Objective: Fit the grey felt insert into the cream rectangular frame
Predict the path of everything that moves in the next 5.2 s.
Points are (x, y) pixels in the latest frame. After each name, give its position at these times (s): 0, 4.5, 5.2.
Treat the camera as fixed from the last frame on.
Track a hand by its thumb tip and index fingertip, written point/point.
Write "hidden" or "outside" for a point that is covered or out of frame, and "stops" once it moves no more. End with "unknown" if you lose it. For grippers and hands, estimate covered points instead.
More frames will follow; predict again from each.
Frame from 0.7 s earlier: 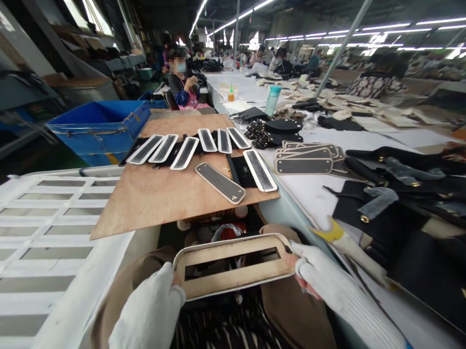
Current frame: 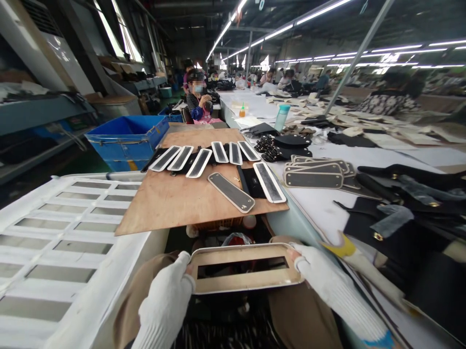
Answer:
grey felt insert with white border: (269, 182) (232, 278) (235, 266)
right hand: (294, 251)/(288, 249) (269, 295)/(250, 290) (259, 272)/(249, 273)

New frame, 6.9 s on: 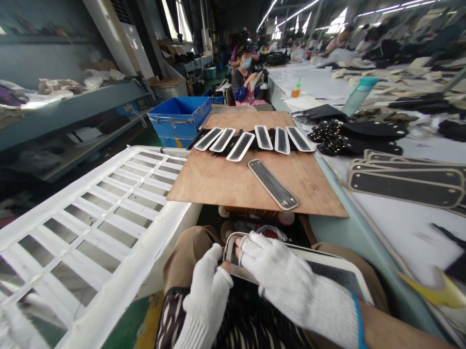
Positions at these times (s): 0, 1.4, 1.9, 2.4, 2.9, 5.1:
left hand: (228, 262)/(222, 249) (227, 244)/(229, 249) (236, 242)/(239, 246) (243, 243)/(237, 248) (243, 246)/(234, 251) (242, 261)/(231, 254)
right hand: (253, 268)/(234, 251) (249, 258)/(237, 250) (249, 265)/(237, 250) (249, 266)/(236, 250) (256, 265)/(234, 251) (333, 250)/(323, 252)

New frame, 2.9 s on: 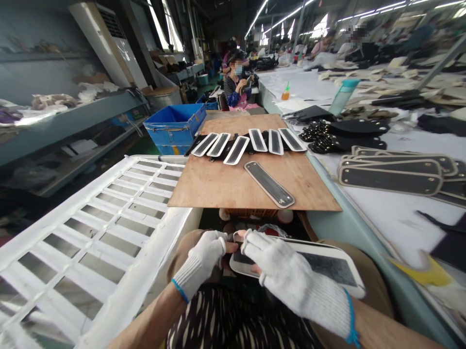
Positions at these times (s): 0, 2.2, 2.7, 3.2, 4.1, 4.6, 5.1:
cream rectangular frame: (293, 262) (285, 268) (281, 264) (270, 258) (284, 265) (284, 264) (279, 261)
grey felt insert with white border: (296, 266) (285, 268) (283, 263) (286, 265) (282, 267) (277, 265) (275, 263)
left hand: (243, 245)/(235, 251) (244, 259)/(233, 254) (252, 248)/(250, 238) (320, 287)/(347, 285) (327, 283)/(339, 281) (328, 292)/(336, 280) (318, 269)/(327, 271)
right hand: (257, 263)/(235, 251) (323, 240)/(316, 243) (334, 273)/(321, 282) (335, 271)/(305, 267) (363, 289)/(350, 283) (356, 285)/(361, 316) (366, 290)/(356, 293)

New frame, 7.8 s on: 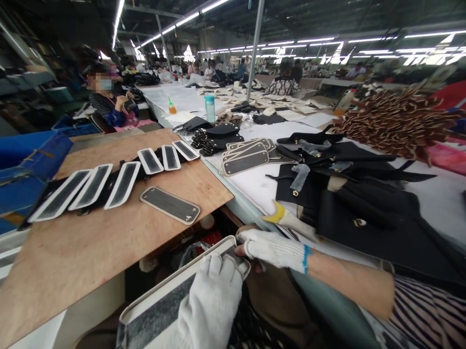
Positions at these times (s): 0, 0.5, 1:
grey felt insert with white border: (186, 302) (199, 292) (199, 294)
left hand: (231, 276)/(237, 269) (241, 238)/(234, 247) (241, 246)/(238, 252)

